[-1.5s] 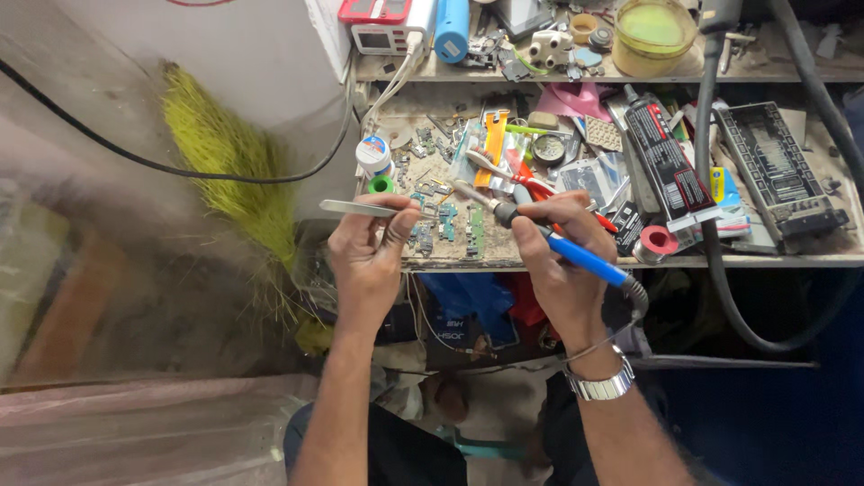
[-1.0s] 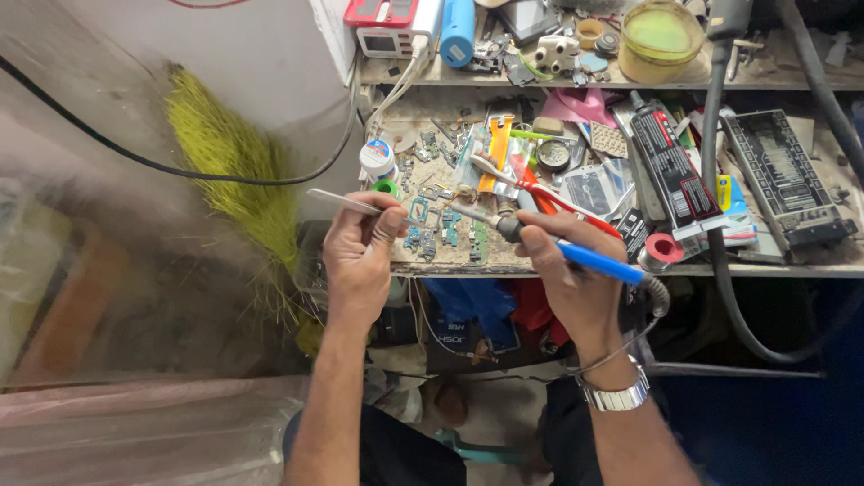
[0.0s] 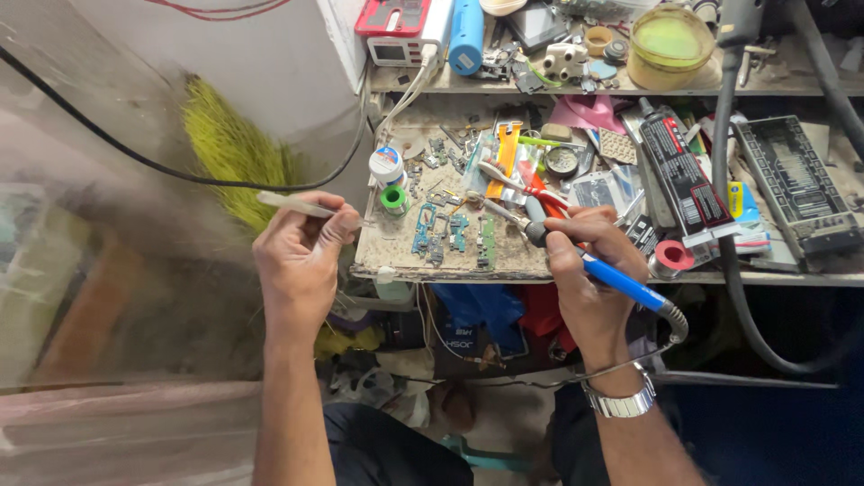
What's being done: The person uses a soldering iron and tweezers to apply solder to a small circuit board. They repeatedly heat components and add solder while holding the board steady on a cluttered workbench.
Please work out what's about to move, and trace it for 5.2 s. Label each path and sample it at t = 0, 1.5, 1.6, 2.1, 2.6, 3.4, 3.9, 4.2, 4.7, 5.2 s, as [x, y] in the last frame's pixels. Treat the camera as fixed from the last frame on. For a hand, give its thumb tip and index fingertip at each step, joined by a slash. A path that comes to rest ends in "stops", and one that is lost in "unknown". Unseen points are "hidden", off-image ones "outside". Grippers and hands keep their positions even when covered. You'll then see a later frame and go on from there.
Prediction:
metal tweezers: [308, 208] hidden [358, 111] [396, 139] [390, 146] [441, 120] [406, 114] [406, 114] [407, 102] [408, 90]
left hand: [353, 213]/[340, 206] [343, 136]/[351, 128] [364, 127]/[364, 120] [429, 165]/[394, 152] [382, 167]/[389, 135] [448, 113]/[442, 105] [427, 115]/[434, 99] [420, 118]/[418, 104] [401, 96]/[416, 98] [414, 100]/[414, 93]
right hand: [552, 240]/[551, 224] [548, 239]/[548, 222] [547, 239]/[550, 221] [543, 238]/[553, 219] [544, 238]/[553, 219] [557, 234]/[571, 214] [553, 234]/[566, 214] stops

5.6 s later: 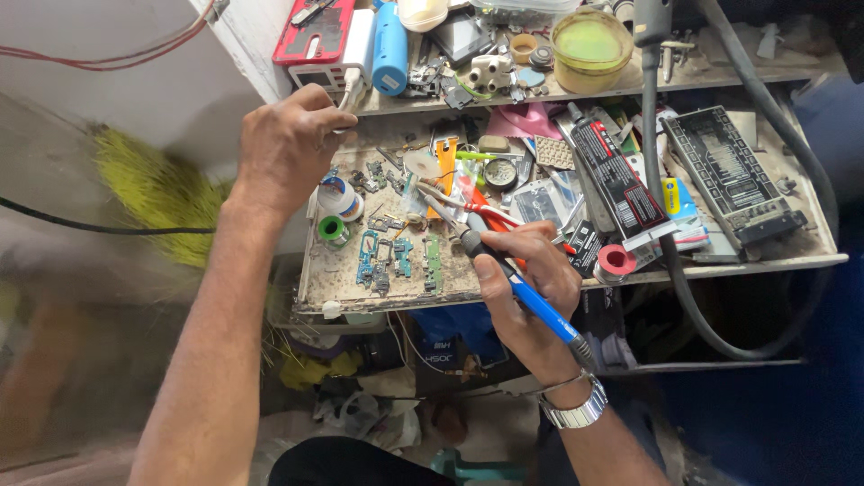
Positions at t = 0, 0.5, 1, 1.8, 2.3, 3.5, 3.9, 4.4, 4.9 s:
metal tweezers: [335, 130] [341, 122] [339, 121] [335, 119] [348, 206] [335, 161] [365, 142] [397, 131] [403, 131]
left hand: [350, 134]/[351, 124] [355, 127]/[359, 120] [344, 120]/[369, 129] [354, 126]/[358, 120] [368, 213]/[375, 199] [349, 162]/[344, 154] [381, 142]/[361, 140] [405, 133]/[384, 133] [407, 133]/[395, 133]
right hand: [479, 258]/[490, 236] [477, 261]/[488, 240] [474, 262]/[485, 240] [475, 262]/[486, 239] [487, 259]/[500, 238] [479, 260]/[493, 239] [494, 255]/[508, 233] [493, 257]/[506, 236] [488, 258]/[503, 237]

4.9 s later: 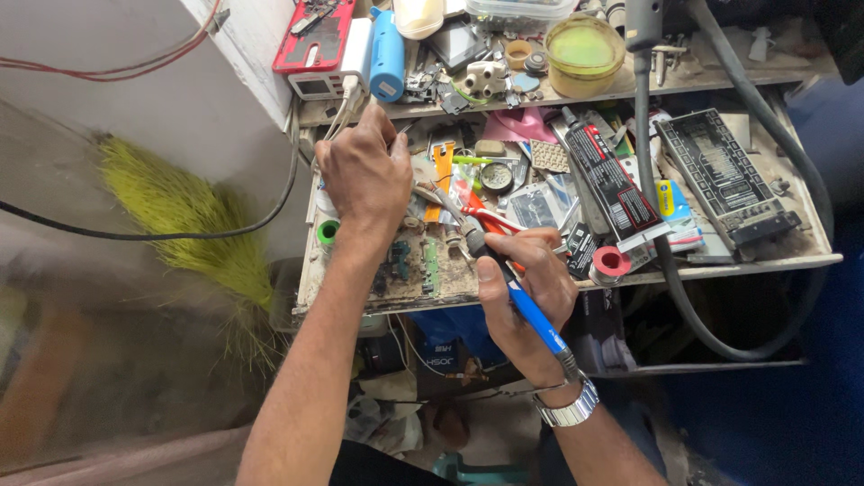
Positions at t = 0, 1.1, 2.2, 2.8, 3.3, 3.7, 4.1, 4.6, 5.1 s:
blue-handled soldering iron: [510, 278] [510, 279] [508, 281] [519, 281] [518, 284] [532, 274] [557, 293] [566, 295] [535, 284]
metal tweezers: [398, 135] [392, 139] [399, 141] [400, 275] [407, 282] [402, 284] [405, 282] [370, 287] [296, 237]
left hand: [403, 137]/[391, 138] [392, 146]/[383, 135] [394, 147]/[400, 146] [389, 308]/[389, 278] [395, 308]/[395, 282] [388, 307]/[394, 281] [387, 306]/[393, 279] [347, 308]/[332, 291] [274, 221]/[286, 210]
right hand: [480, 259]/[494, 238] [485, 260]/[497, 241] [480, 261]/[494, 241] [493, 255]/[504, 237] [489, 261]/[500, 241] [504, 255]/[510, 223] [532, 251]/[521, 265] [548, 252]/[532, 261] [492, 270]/[513, 236]

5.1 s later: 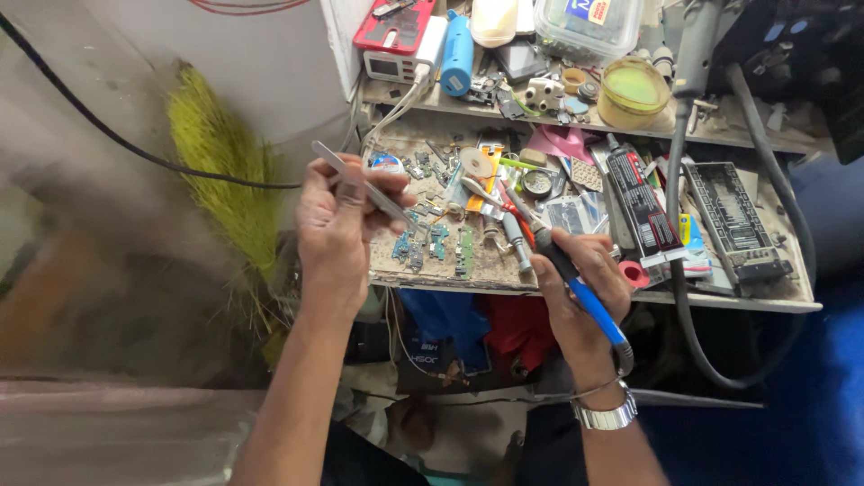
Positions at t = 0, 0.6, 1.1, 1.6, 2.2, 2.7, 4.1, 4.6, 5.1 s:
blue-handled soldering iron: [570, 275] [555, 283] [552, 280] [541, 288] [530, 292] [523, 288] stops
metal tweezers: [367, 189] [393, 192] [407, 206] [390, 207] [394, 212] [391, 203] stops
left hand: [354, 169]/[362, 163] [398, 188]/[393, 189] [412, 206]/[400, 196] [398, 199]/[385, 199] [402, 204]/[391, 200] [400, 197]/[387, 196] stops
right hand: [531, 258]/[557, 230] [522, 267]/[534, 247] [524, 264]/[532, 244] [510, 272]/[514, 252] [503, 281]/[500, 262] [494, 276]/[498, 259] stops

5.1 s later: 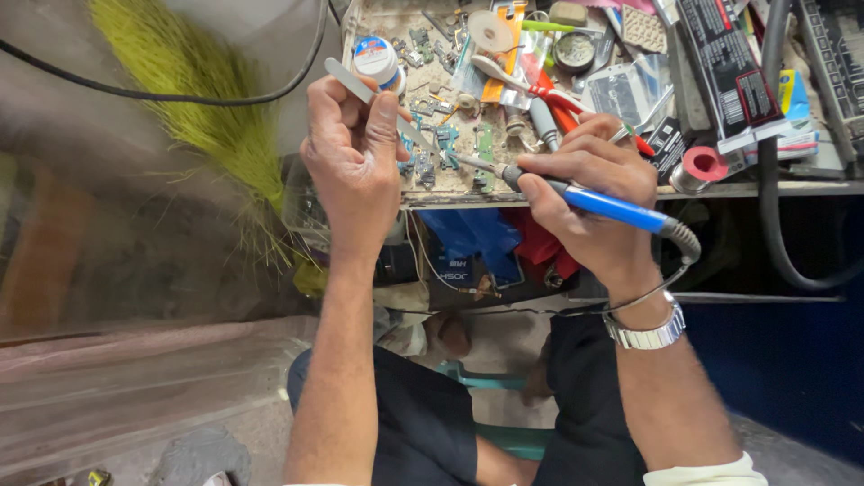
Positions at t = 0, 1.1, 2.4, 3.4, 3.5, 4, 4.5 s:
blue-handled soldering iron: [560, 192] [582, 196] [586, 200] [574, 202] [568, 203] [557, 205] [573, 193]
metal tweezers: [379, 104] [396, 110] [395, 113] [360, 115] [365, 118] [378, 117] [368, 117]
left hand: [390, 92]/[373, 91] [402, 91]/[391, 92] [404, 98]/[389, 98] [361, 99]/[354, 93] [365, 98]/[358, 91] [381, 99]/[369, 91] [368, 102]/[355, 94]
right hand: [526, 182]/[527, 158] [542, 192]/[547, 168] [542, 191]/[547, 171] [525, 203]/[534, 172] [518, 207]/[529, 173] [510, 214]/[517, 179] [523, 188]/[532, 161]

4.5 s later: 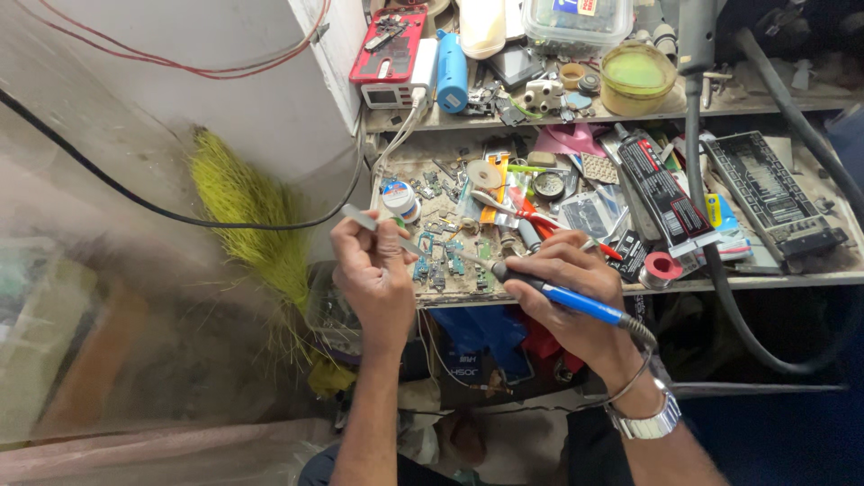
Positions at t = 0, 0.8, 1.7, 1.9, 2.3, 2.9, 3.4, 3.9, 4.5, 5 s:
metal tweezers: [386, 234] [406, 232] stops
left hand: [387, 224]/[377, 218] [409, 225]/[396, 226] stops
right hand: [505, 285]/[510, 265] [513, 258]/[516, 253] [516, 266]/[518, 262] [513, 271]/[515, 266] [511, 272]/[515, 268] [511, 269]/[517, 267] [515, 265]/[516, 262] [518, 257]/[520, 255] [519, 255]/[522, 255] [511, 269]/[515, 269]

